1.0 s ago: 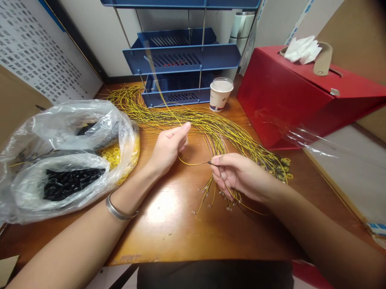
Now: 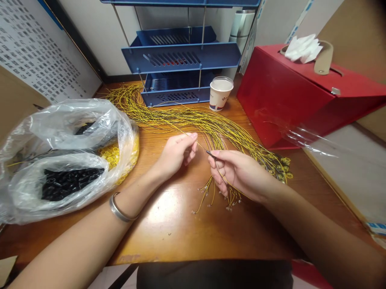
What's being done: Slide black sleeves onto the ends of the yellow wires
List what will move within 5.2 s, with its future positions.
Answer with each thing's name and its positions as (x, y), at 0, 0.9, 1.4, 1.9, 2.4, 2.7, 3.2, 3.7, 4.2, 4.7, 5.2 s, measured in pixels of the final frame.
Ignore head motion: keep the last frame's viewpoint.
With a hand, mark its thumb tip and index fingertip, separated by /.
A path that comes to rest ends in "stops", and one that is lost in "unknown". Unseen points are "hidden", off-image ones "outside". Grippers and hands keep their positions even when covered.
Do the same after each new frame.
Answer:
yellow and black wire pair: (178, 128) (178, 131) (181, 137) (170, 132) (163, 130) (168, 133) (161, 129) (166, 128) (153, 152) (139, 141) (139, 146)
small black sleeve: (209, 153) (208, 155) (210, 156) (207, 153) (207, 156) (205, 156) (204, 156) (204, 166) (204, 166) (178, 129) (188, 130)
left hand: (199, 134)/(194, 151) (186, 120)/(183, 145) (213, 145)/(204, 173) (193, 125)/(187, 153) (181, 116)/(181, 144) (203, 134)/(191, 161) (187, 120)/(180, 148) (197, 129)/(188, 157) (211, 148)/(193, 169) (171, 112)/(171, 140) (185, 122)/(178, 141)
right hand: (210, 152)/(214, 168) (210, 155)/(215, 172) (210, 155)/(212, 172) (210, 152)/(214, 170) (208, 153)/(210, 171) (207, 155)/(209, 172) (206, 157)/(207, 173) (205, 170)/(218, 182) (205, 173)/(208, 171) (240, 130)/(240, 135) (234, 137)/(229, 148)

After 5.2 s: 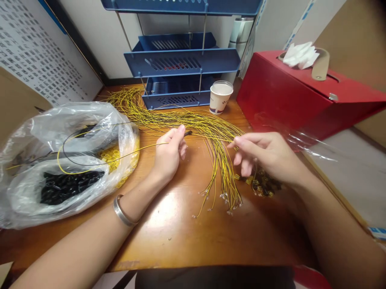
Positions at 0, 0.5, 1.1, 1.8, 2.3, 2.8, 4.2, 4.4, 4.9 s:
yellow and black wire pair: (140, 149) (139, 160) (144, 166) (146, 154) (145, 146) (150, 148) (148, 139) (151, 141) (155, 142)
small black sleeve: (188, 133) (213, 160) (210, 158) (211, 156) (210, 156) (214, 160) (209, 162) (209, 162) (213, 155)
left hand: (186, 125)/(179, 145) (215, 149)/(199, 168) (205, 140)/(197, 163) (213, 147)/(204, 172) (186, 128)/(188, 150) (216, 149)/(210, 169) (199, 136)/(189, 161) (204, 141)/(196, 163) (212, 154)/(209, 157)
right hand: (234, 141)/(229, 152) (212, 154)/(209, 169) (213, 159)/(211, 171) (212, 155)/(209, 168) (212, 156)/(215, 169) (212, 157)/(214, 170) (210, 161)/(220, 174) (210, 162)/(218, 175) (214, 155)/(220, 167)

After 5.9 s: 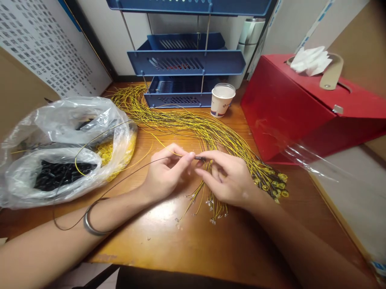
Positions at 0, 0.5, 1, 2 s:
small black sleeve: (199, 158) (205, 162) stops
left hand: (195, 155)/(190, 164) (200, 166)/(198, 163) (197, 163)/(197, 160) (196, 158)/(193, 164)
right hand: (200, 171)/(197, 160) (207, 166)/(204, 162) (209, 164)/(205, 161) (206, 166)/(203, 162)

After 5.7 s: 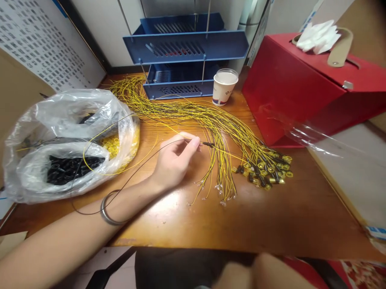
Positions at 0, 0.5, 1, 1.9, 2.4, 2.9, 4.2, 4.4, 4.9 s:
yellow and black wire pair: (142, 161) (145, 160) (141, 161) (147, 154) (148, 153) (146, 157) stops
small black sleeve: (208, 144) (210, 147) (208, 144) (217, 147) (218, 148) (209, 144) stops
left hand: (201, 139)/(201, 151) (202, 141)/(202, 152) (200, 139)/(199, 150) (195, 137)/(197, 147) (209, 147)/(209, 156) (205, 141)/(209, 146) (208, 145)/(207, 141) stops

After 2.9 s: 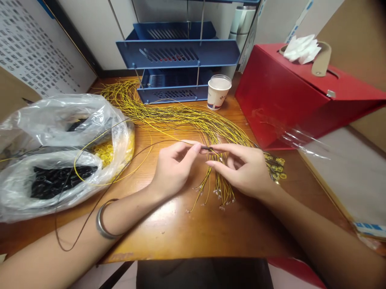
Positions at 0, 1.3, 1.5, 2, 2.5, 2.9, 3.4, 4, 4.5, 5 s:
left hand: (202, 147)/(206, 151) (206, 150)/(204, 146) (205, 150)/(204, 147) (206, 151)/(205, 147) (206, 149)/(204, 146) (207, 151)/(205, 148) (208, 153)/(207, 150) (205, 151)/(205, 146) stops
right hand: (209, 163)/(210, 148) (214, 156)/(211, 154) (213, 156)/(209, 157) (213, 157)/(212, 162) (218, 154)/(210, 159) (217, 156)/(213, 163) (215, 164)/(214, 173) (218, 152)/(217, 156) (217, 151)/(218, 155) (216, 155)/(219, 159)

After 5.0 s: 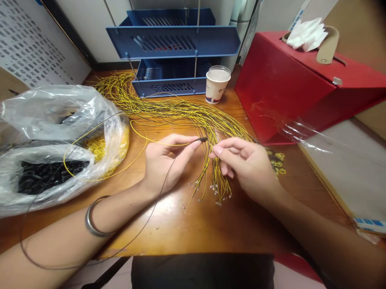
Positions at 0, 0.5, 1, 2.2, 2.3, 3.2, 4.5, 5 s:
small black sleeve: (203, 140) (205, 141) (203, 138) (207, 143) (204, 139) (205, 143) (213, 151) (215, 148)
left hand: (200, 145)/(201, 140) (200, 150)/(203, 142) (199, 145)/(200, 138) (202, 150)/(204, 144) (200, 145)/(201, 140) (202, 148)/(202, 143) (205, 149)/(207, 150) (203, 143)/(205, 148)

